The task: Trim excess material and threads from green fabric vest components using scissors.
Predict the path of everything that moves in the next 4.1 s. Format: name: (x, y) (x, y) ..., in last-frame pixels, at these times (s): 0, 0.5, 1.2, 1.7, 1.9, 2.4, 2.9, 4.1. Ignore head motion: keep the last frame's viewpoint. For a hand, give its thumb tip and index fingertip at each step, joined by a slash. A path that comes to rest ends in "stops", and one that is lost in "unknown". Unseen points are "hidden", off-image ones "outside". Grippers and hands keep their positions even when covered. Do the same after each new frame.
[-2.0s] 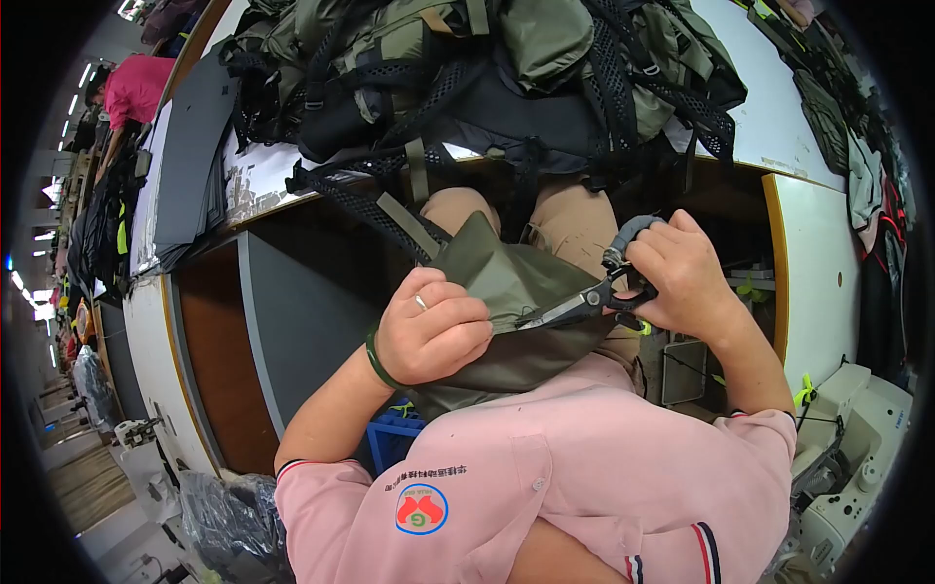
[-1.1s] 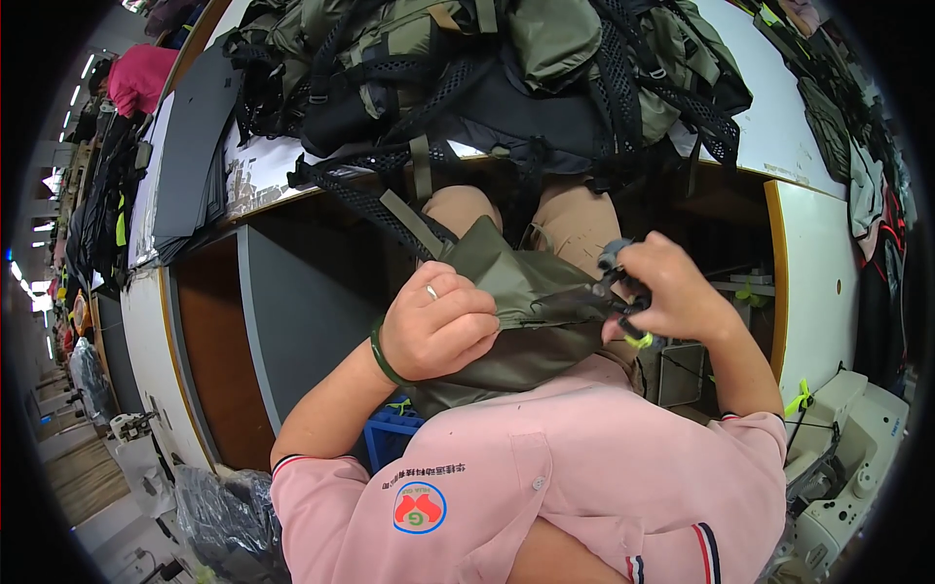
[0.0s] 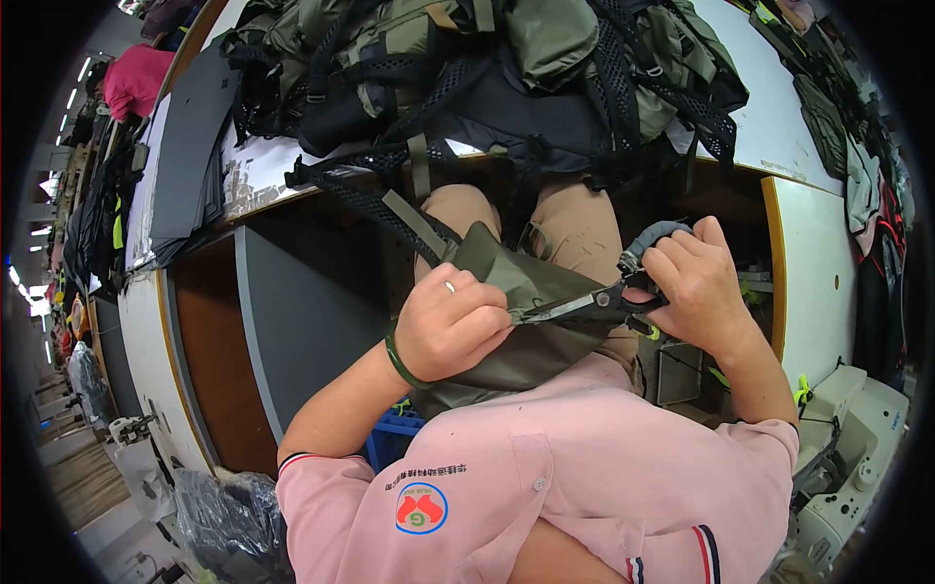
large black-handled scissors: (603, 299) (583, 293) (599, 302) (600, 301) (618, 279) (601, 284) (610, 283) (597, 282)
green fabric vest component: (520, 324) (517, 307) (524, 305) (524, 306) (524, 306) (503, 340) stops
left hand: (505, 321)/(502, 321) (495, 301)/(487, 304) (505, 319)/(504, 321) (507, 318)/(505, 323) (504, 315)/(503, 320) (503, 332)/(517, 313) (508, 321)/(528, 296) (509, 324)/(528, 297)
right hand: (637, 294)/(658, 275) (609, 299)/(631, 284) (621, 315)/(642, 280) (630, 296)/(650, 279) (616, 309)/(640, 280) (585, 310)/(602, 288) (640, 288)/(659, 259) (631, 274)/(646, 258)

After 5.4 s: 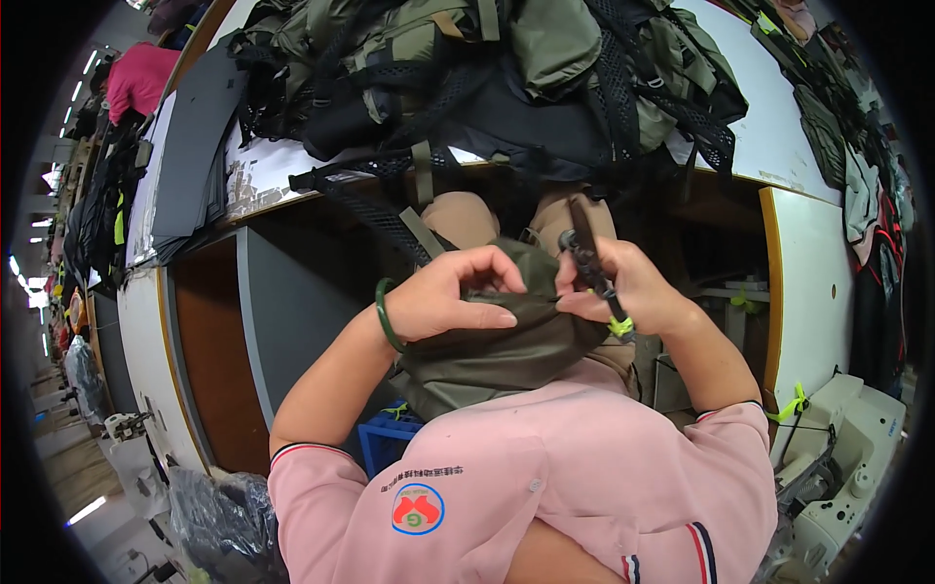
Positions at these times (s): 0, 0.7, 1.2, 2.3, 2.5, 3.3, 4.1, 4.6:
large black-handled scissors: (590, 267) (589, 267) (583, 263) (596, 251) (573, 284) (581, 293) (583, 309) (579, 300)
left hand: (511, 327)/(517, 295) (495, 299)/(497, 274) (507, 305)/(512, 279) (505, 307)/(507, 281) (504, 296)/(503, 274) (497, 301)/(485, 294) (463, 318)/(452, 334) (468, 318)/(459, 332)
right hand: (562, 312)/(568, 284) (611, 261)/(626, 245) (617, 248)/(629, 237) (599, 285)/(624, 259) (582, 340)/(607, 291) (572, 339)/(602, 308) (594, 326)/(621, 286) (607, 292)/(631, 270)

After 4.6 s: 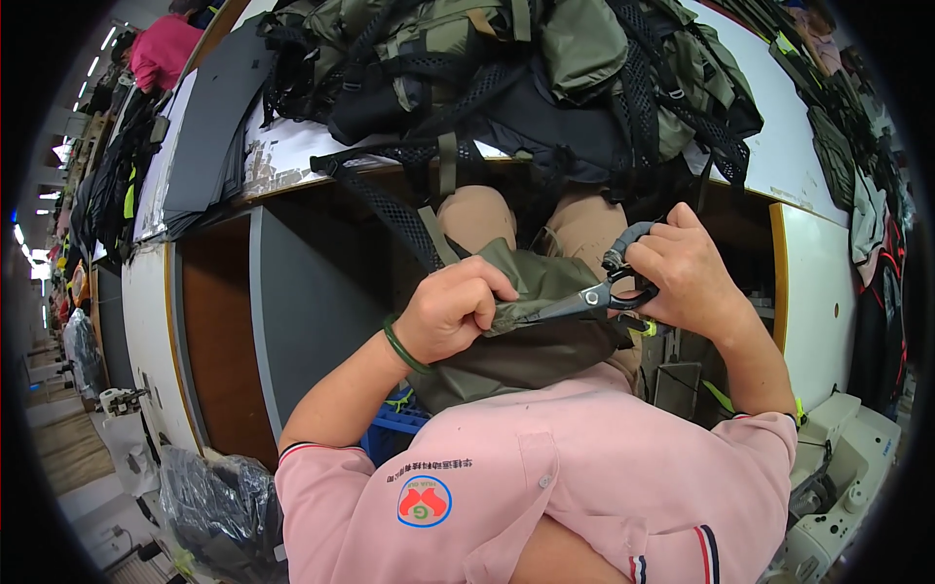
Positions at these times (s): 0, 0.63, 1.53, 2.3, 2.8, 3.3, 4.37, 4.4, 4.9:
large black-handled scissors: (595, 298) (612, 82) (588, 103) (591, 106) (599, 101) (661, 134) (641, 0) outside (857, 133)
green fabric vest component: (517, 324) (374, 428) hidden hidden hidden hidden hidden hidden hidden
bunch of green vests with black mesh straps: (371, 48) (371, 48) (371, 48) outside outside outside (492, 4) stops
left hand: (485, 309)/(477, 321) (353, 478)/(357, 469) (382, 28)/outside (340, 25)/(337, 22) unknown
right hand: (621, 292)/(646, 272) (581, 80)/(604, 86) (564, 108)/(587, 109) (564, 107)/(586, 107) (569, 101)/(587, 99) (646, 120)/(645, 116) (632, 2)/(649, 3) (628, 0)/outside (784, 101)/(812, 90)

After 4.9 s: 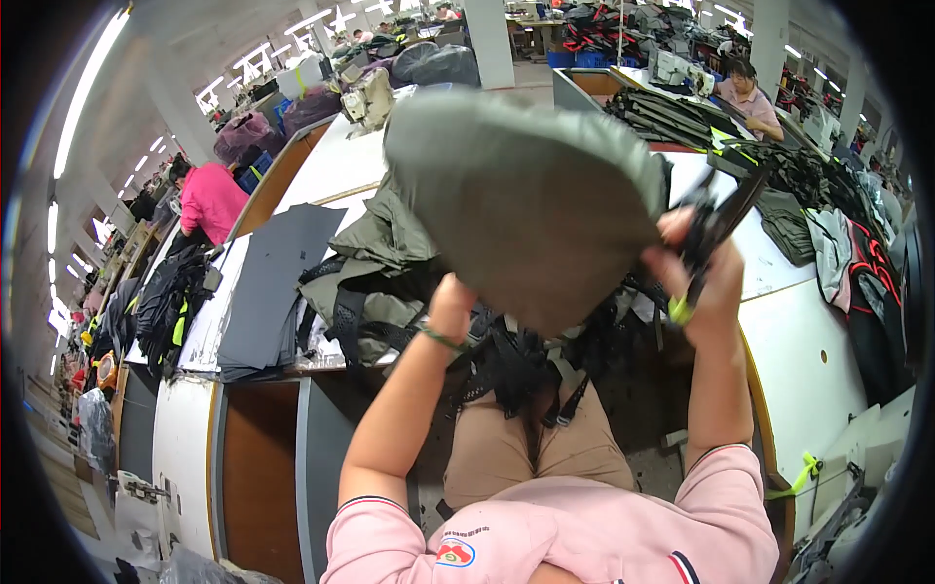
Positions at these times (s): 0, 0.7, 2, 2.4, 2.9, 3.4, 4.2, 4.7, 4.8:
large black-handled scissors: (704, 237) (598, 435) (678, 316) (596, 359) (619, 384) (593, 408) (623, 414) stops
green fabric vest component: (523, 212) (441, 428) (472, 395) (496, 447) (500, 445) (516, 451) (520, 456) stops
left hand: (465, 280)/(482, 265) (352, 467)/(359, 442) (332, 389)/(329, 341) (386, 429)/(376, 413) (518, 427)/(517, 426) (549, 445)/(551, 435) unknown
right hand: (641, 257)/(658, 235) (570, 445)/(584, 428) (628, 365)/(627, 342) (551, 407)/(564, 387) (582, 416)/(596, 405) (570, 436)/(577, 415) (651, 403)/(657, 381) stops

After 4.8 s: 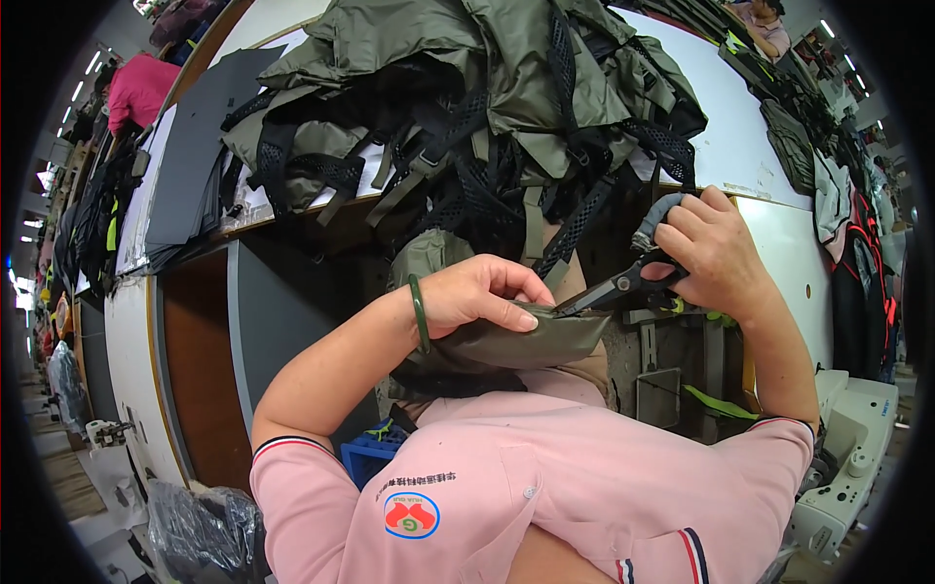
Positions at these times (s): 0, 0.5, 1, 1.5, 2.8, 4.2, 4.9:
large black-handled scissors: (625, 283) (646, 253) (618, 276) (609, 295) (601, 308) stops
green fabric vest component: (497, 333) (496, 331) (497, 331) (501, 340) (500, 352) stops
left hand: (532, 332)/(552, 311) (530, 325)/(546, 305) (505, 316)/(489, 294) (527, 330)/(522, 315) (532, 343)/(529, 329) stops
right hand: (656, 271)/(676, 248) (661, 257)/(684, 239) (597, 314)/(607, 293) (611, 341)/(635, 295) (625, 344)/(653, 301) (628, 332)/(656, 287) (625, 328)/(653, 293)

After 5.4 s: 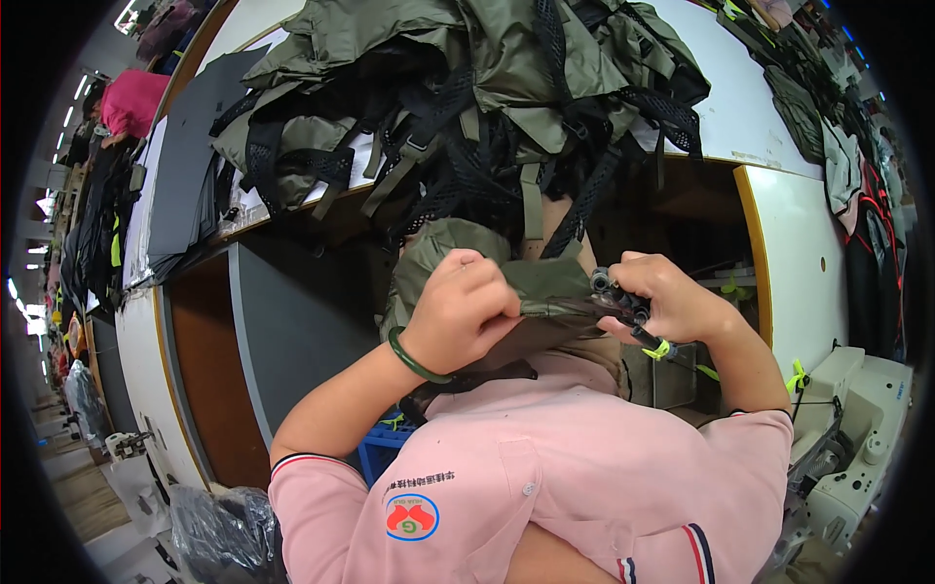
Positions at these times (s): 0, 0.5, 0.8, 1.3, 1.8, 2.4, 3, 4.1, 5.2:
large black-handled scissors: (611, 302) (639, 309) (647, 315) (645, 320) (578, 311) (603, 316) (608, 324) (577, 330) (595, 329)
green fabric vest component: (504, 299) (503, 295) (503, 292) (503, 293) (486, 279) (494, 319) (493, 327) stops
left hand: (517, 321)/(509, 313) (485, 335)/(484, 344) (482, 335)/(480, 346) (485, 337)/(484, 344) (522, 332)/(521, 334) (482, 305)/(475, 293) (455, 347)/(459, 350) (461, 373)/(476, 365) (463, 372)/(473, 383)
right hand: (604, 333)/(624, 309) (658, 330)/(681, 296) (670, 337)/(694, 306) (670, 340)/(694, 308) (579, 339)/(583, 295) (601, 331)/(614, 308) (612, 325)/(622, 309) (601, 336)/(624, 301) (628, 319)/(646, 298)

